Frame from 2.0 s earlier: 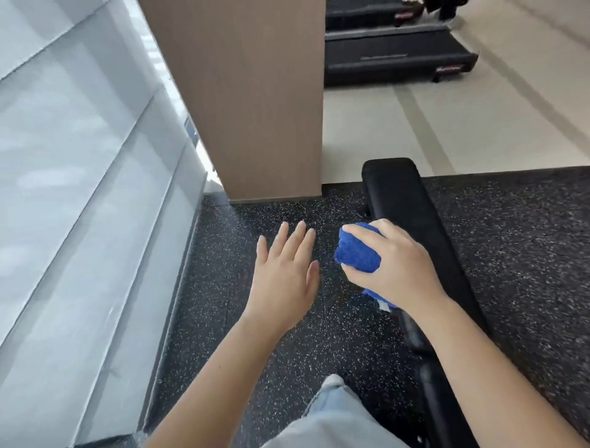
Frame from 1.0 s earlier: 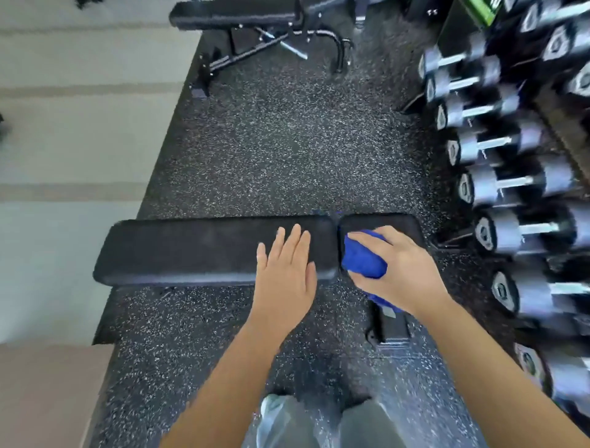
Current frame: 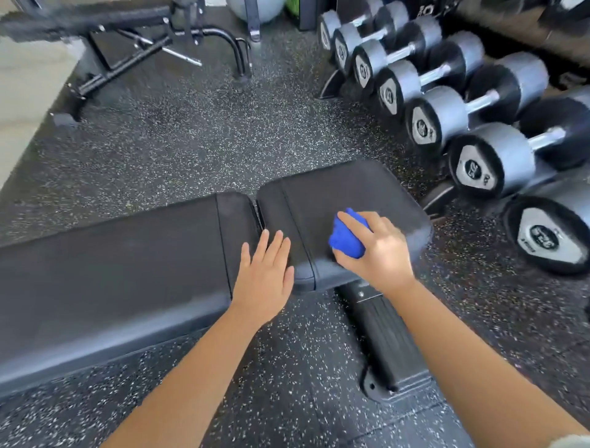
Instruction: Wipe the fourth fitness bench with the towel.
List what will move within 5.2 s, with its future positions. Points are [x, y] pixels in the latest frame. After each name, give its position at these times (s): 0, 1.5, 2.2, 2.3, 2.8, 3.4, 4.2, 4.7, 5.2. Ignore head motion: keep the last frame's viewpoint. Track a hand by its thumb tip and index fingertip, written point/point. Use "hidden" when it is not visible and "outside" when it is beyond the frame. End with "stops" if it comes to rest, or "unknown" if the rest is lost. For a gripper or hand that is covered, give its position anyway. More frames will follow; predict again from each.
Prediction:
blue towel: [351, 235] [382, 248] [405, 246] [403, 248] [404, 248] [356, 266] [325, 275] [260, 295] [231, 305]
left hand: [290, 266]/[282, 250] [299, 260]/[290, 233] [300, 261]/[293, 231] [300, 260]/[293, 231] [301, 262]/[293, 230] [258, 278]/[251, 249] [240, 286]/[231, 253] [189, 311]/[188, 278] [134, 328]/[128, 294]
right hand: [339, 245]/[342, 216] [359, 254]/[367, 233] [384, 255]/[392, 232] [378, 254]/[389, 232] [380, 258]/[389, 235] [327, 279]/[331, 255] [300, 287]/[303, 265] [241, 298]/[243, 279] [216, 313]/[208, 297]

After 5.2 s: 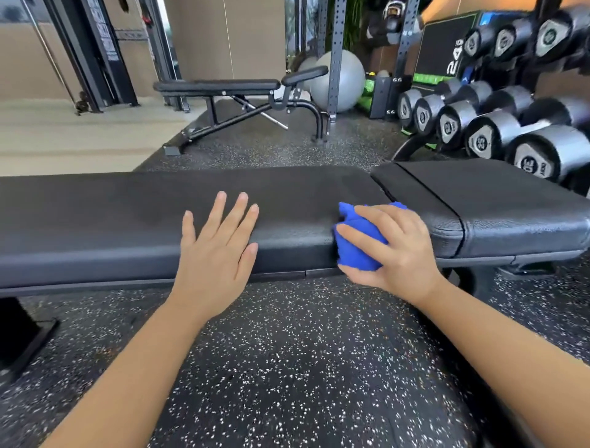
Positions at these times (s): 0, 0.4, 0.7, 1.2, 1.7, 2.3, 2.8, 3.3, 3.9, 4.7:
blue towel: [365, 236] [343, 241] [280, 239] [269, 240] [274, 238] [258, 245] [195, 245] [142, 247] [119, 244] [94, 253]
left hand: [252, 239]/[250, 209] [232, 242]/[236, 211] [210, 247]/[214, 217] [196, 249]/[197, 216] [196, 249]/[200, 213] [155, 255]/[163, 220] [117, 255]/[122, 219] [71, 259]/[74, 224] [32, 251]/[38, 218] outside
right hand: [339, 249]/[343, 217] [315, 260]/[314, 229] [246, 259]/[246, 225] [244, 257]/[243, 224] [241, 258]/[244, 224] [232, 269]/[232, 231] [163, 274]/[155, 235] [100, 273]/[103, 236] [75, 270]/[81, 231] [66, 286]/[54, 246]

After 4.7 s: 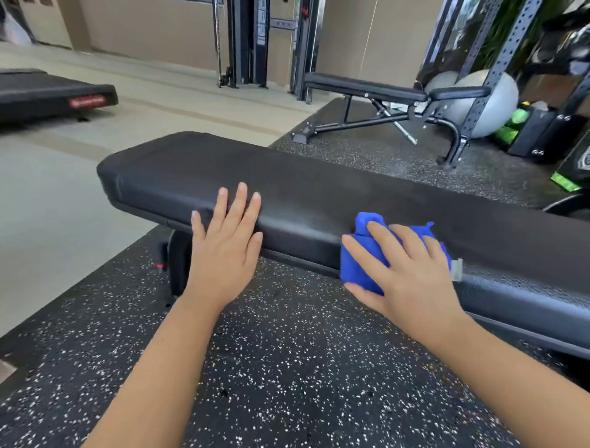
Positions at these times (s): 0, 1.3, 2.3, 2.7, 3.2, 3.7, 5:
blue towel: [389, 253] [251, 210] [149, 183] [133, 173] [186, 192] [317, 224] [552, 288]
left hand: [256, 229]/[253, 196] [142, 213]/[137, 183] [70, 219]/[64, 199] [73, 213]/[61, 186] [103, 196]/[78, 153] [275, 194]/[270, 154] [494, 265]/[489, 227]
right hand: [348, 273]/[351, 233] [216, 224]/[227, 188] [128, 205]/[125, 167] [98, 197]/[112, 163] [162, 217]/[162, 176] [287, 245]/[292, 206] [509, 304]/[544, 270]

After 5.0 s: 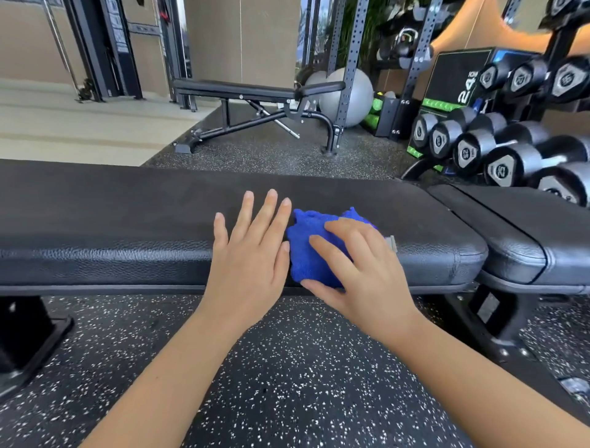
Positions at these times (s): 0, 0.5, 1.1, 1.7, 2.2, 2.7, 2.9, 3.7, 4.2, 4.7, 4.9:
blue towel: [327, 248] [320, 237] [322, 201] hidden hidden hidden hidden hidden outside outside outside
left hand: [283, 239]/[281, 205] [279, 236]/[280, 202] [293, 178]/[293, 156] unknown
right hand: [301, 272]/[318, 233] [307, 267]/[306, 212] [323, 201]/[315, 189] unknown

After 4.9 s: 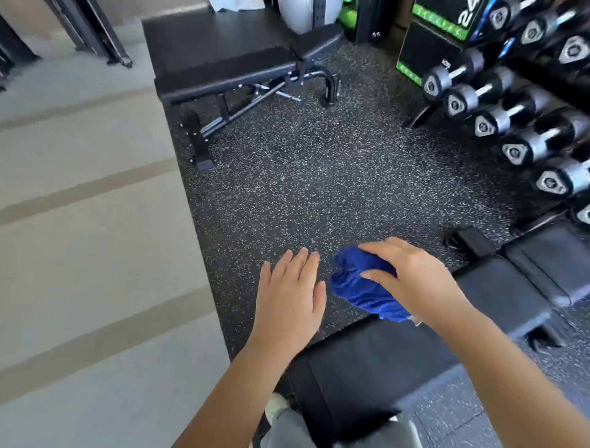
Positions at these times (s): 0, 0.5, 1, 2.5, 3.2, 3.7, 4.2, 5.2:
blue towel: [368, 282] [408, 302] [312, 237] [230, 62] outside outside outside outside
left hand: [318, 280]/[310, 262] [361, 279]/[352, 257] [269, 228]/[273, 210] [212, 54]/[219, 51] outside outside outside outside
right hand: [361, 266]/[356, 240] [401, 280]/[396, 255] [311, 219]/[318, 203] [232, 51]/[237, 44] outside outside outside outside

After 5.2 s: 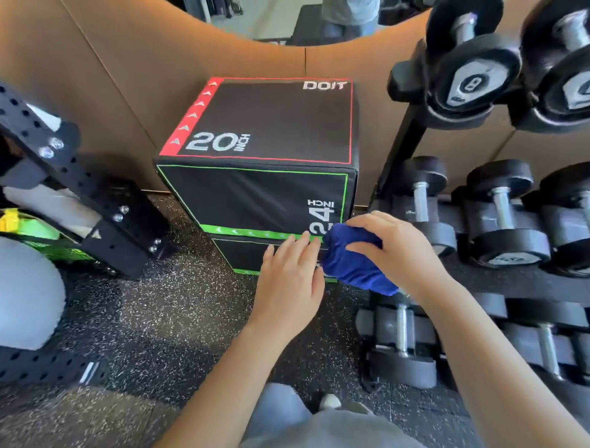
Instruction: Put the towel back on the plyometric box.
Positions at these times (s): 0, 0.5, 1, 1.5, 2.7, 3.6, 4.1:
blue towel: [358, 259] [319, 155] [319, 113] [316, 124] [325, 113] [330, 89] [331, 85]
left hand: [317, 267]/[312, 248] [291, 149]/[292, 142] [295, 109]/[295, 106] [296, 126]/[294, 119] [316, 119]/[313, 99] [323, 95]/[323, 79] [325, 91]/[325, 75]
right hand: [352, 241]/[345, 223] [311, 144]/[309, 133] [314, 102]/[313, 94] [308, 143]/[307, 129] [324, 128]/[332, 118] [329, 97]/[336, 83] [329, 93]/[338, 79]

